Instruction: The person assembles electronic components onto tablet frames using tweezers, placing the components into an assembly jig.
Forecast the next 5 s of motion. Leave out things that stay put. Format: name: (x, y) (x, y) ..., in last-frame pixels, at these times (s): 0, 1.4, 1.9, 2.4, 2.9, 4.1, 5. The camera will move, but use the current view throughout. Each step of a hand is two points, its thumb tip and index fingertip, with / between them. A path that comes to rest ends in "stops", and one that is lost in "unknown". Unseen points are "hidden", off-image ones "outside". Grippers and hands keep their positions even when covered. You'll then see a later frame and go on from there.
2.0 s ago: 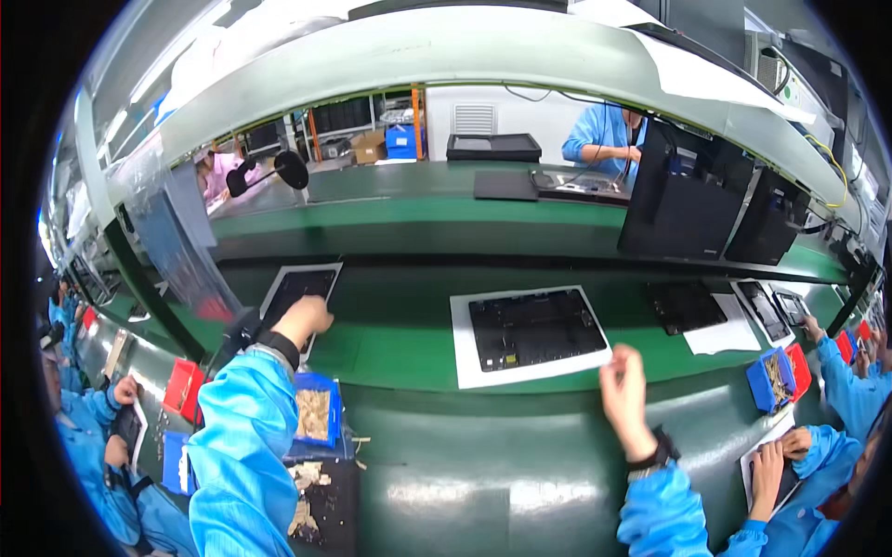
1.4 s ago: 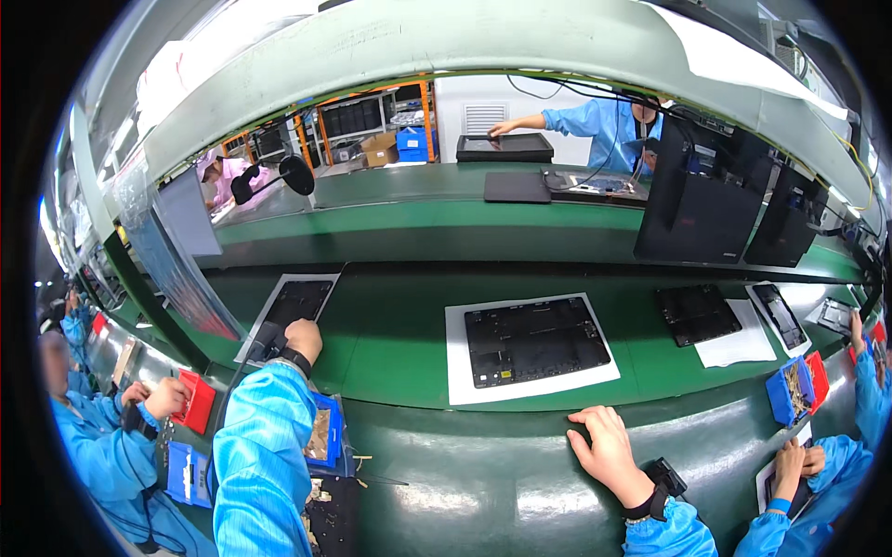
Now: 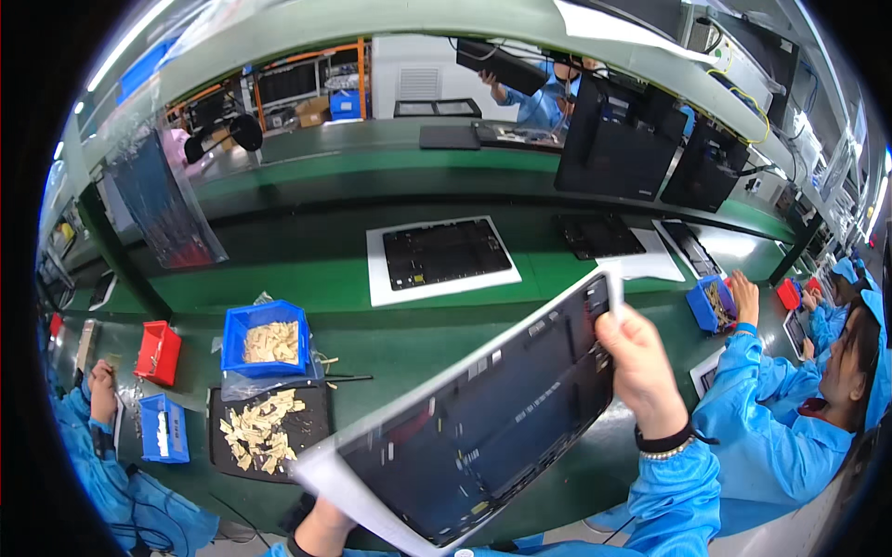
black tablet frame: (481, 425) (449, 482) (459, 484) stops
white protective sheet: (467, 432) (452, 484) (460, 486) stops
small orange flex cable: hidden hidden hidden hidden (312, 466) (400, 456) (404, 468)
left hand: (331, 459)/(374, 417) (377, 483)/(381, 469) (299, 412)/(292, 398) (300, 484)/(290, 463) (314, 474)/(304, 465) (393, 461)/(389, 449) (387, 459)/(409, 447)
right hand: (597, 326)/(578, 323) (441, 436)/(440, 431) (442, 427)/(441, 423) (442, 429)/(443, 425) (442, 429)/(444, 426) (408, 466)/(415, 459) (421, 487)/(433, 486)

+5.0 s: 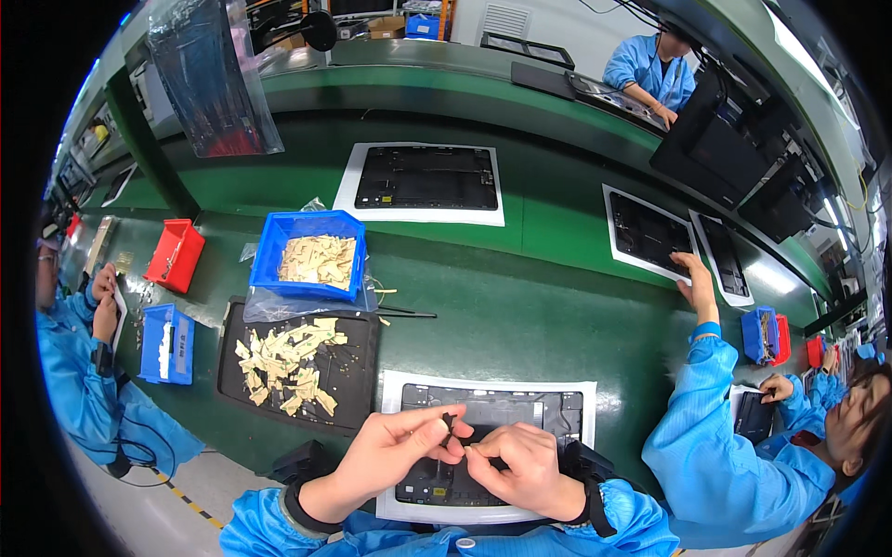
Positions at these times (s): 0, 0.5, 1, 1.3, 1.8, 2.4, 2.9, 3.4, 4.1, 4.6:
small orange flex cable: (453, 432) (458, 451) (466, 430) (465, 421) (469, 419) (476, 399) (460, 416) (453, 430) (443, 431) (390, 389)
left hand: (441, 422)/(463, 410) (457, 458)/(462, 457) (457, 442)/(458, 431) (433, 436)/(449, 419) (456, 432)/(463, 414) (277, 271)/(274, 262) (448, 429)/(451, 409) (423, 434)/(440, 417) (425, 438)/(428, 416) (381, 397)/(367, 339)
right hand: (464, 454)/(480, 456) (468, 448)/(460, 440) (476, 427)/(474, 416) (477, 432)/(474, 420) (472, 435)/(473, 425) (493, 414)/(497, 408) (469, 426)/(468, 417) (465, 430)/(454, 437) (456, 440)/(451, 436) (376, 290)/(382, 284)

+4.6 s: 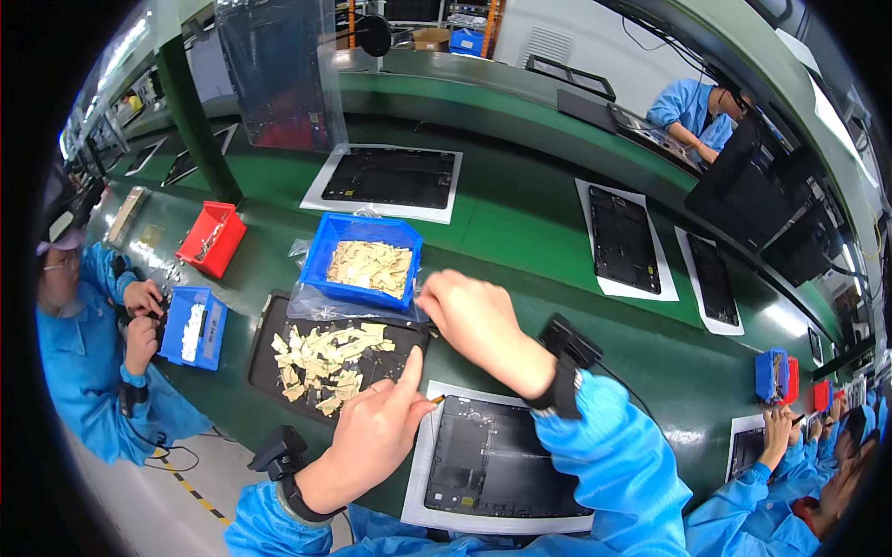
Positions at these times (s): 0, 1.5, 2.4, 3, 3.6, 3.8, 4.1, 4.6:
small orange flex cable: (436, 401) (482, 412) stops
left hand: (422, 407)/(418, 351) (444, 444)/(460, 425) (448, 444)/(462, 427) (447, 452)/(464, 423) (439, 450)/(462, 420) (451, 449)/(486, 420) (449, 454)/(488, 421) (448, 454)/(466, 417)
right hand: (427, 303)/(432, 299) (494, 417)/(500, 420) (489, 419)/(497, 420) (488, 421)/(497, 422) (495, 417)/(514, 396) (514, 410)/(524, 402) (512, 409)/(520, 408) (509, 412)/(518, 409)

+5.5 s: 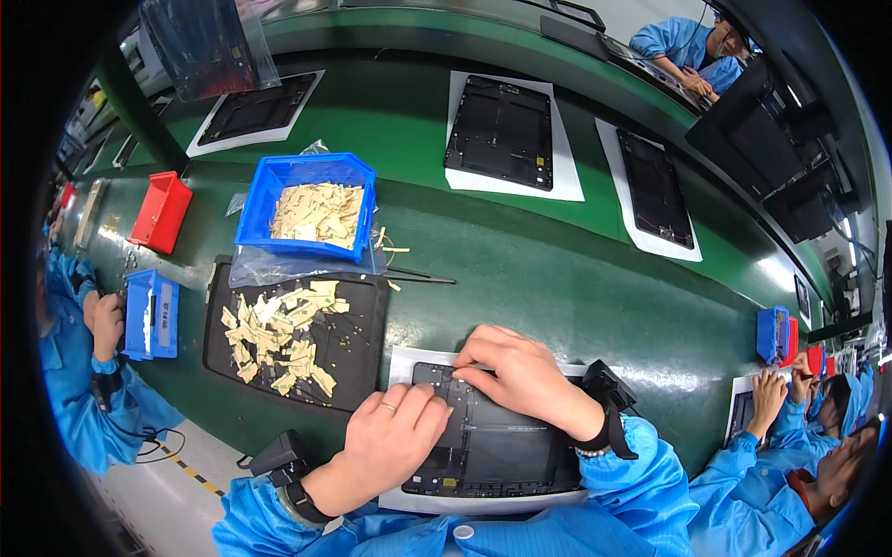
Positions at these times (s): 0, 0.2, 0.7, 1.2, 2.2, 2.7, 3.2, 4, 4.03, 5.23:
black tablet frame: (495, 433) (495, 433) (495, 433) (500, 451) (258, 88) stops
white protective sheet: (492, 433) (492, 433) (492, 433) (499, 450) (263, 90) stops
black tablet frame: (500, 132) (500, 132) (500, 132) (500, 132) (500, 132) (450, 100) (550, 388) (504, 436) (503, 434) (502, 406)
white protective sheet: (509, 138) (509, 138) (509, 138) (509, 138) (509, 138) (453, 103) (549, 395) (508, 434) (507, 432) (501, 415)
left hand: (437, 415)/(433, 404) (448, 414)/(446, 404) (413, 374)/(415, 351) (400, 398)/(369, 374) (441, 435)/(442, 425) (437, 406)/(437, 383) (475, 409)/(472, 371) (477, 369)/(476, 354) (477, 369)/(477, 354) (287, 299)/(285, 293)
right hand: (458, 375)/(465, 365) (455, 371)/(464, 363) (453, 375)/(461, 366) (612, 409)/(595, 346) (498, 139)/(530, 133) (507, 133)/(511, 137) (537, 460)/(525, 434) (519, 366)/(529, 361) (518, 366)/(529, 362) (527, 373)/(539, 373)

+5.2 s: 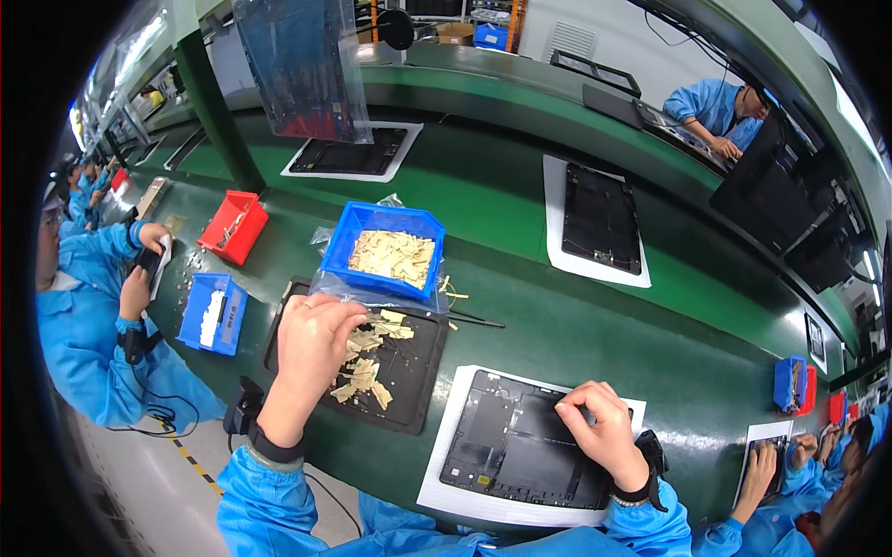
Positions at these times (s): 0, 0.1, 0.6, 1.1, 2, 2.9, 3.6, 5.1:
small orange flex cable: hidden hidden hidden (502, 441) (522, 437) (536, 426) (536, 425) (504, 435)
left hand: (358, 321)/(357, 317) (347, 316)/(347, 316) (360, 331)/(359, 330) (493, 454)/(514, 441) (506, 444)/(513, 433) (522, 437)/(527, 429) (458, 386)/(469, 366) (483, 444)/(494, 436)
right hand: (557, 408)/(568, 409) (553, 414)/(562, 414) (525, 429)/(534, 426) (507, 468)/(497, 485) (540, 439)/(538, 426) (534, 440)/(539, 431) (546, 437)/(548, 432) (510, 438)/(502, 440)

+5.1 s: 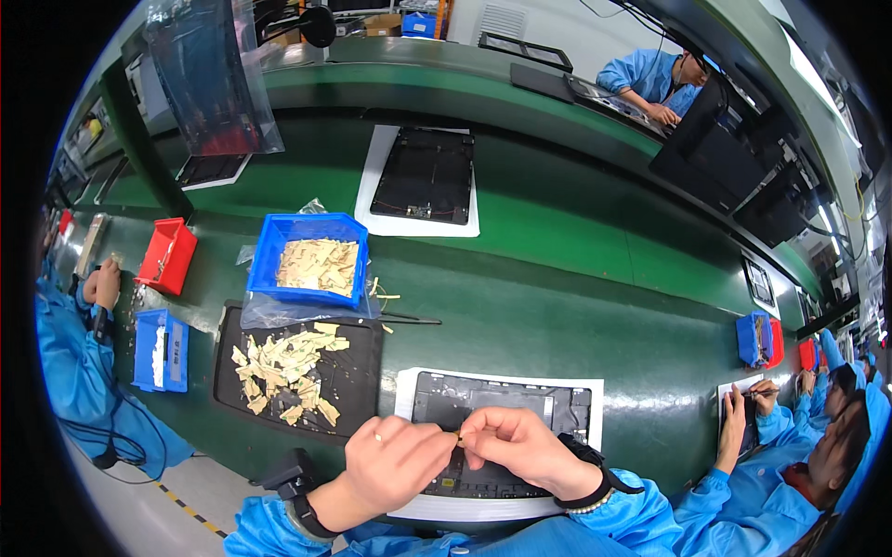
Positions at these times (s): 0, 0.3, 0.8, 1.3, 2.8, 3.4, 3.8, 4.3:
small orange flex cable: (459, 437) (433, 434) (415, 430) (415, 434) (493, 434) (464, 393) (458, 387) (455, 386)
left hand: (438, 449)/(447, 440) (425, 442)/(421, 433) (404, 438)/(399, 430) (404, 442)/(401, 435) (481, 439)/(466, 407) (438, 417)/(442, 404) (425, 423)/(432, 397) (424, 417)/(433, 399)
right hand: (465, 440)/(457, 443) (440, 442)/(433, 436) (429, 438)/(421, 437) (418, 439)/(414, 440) (502, 437)/(495, 423) (475, 392)/(484, 397) stops

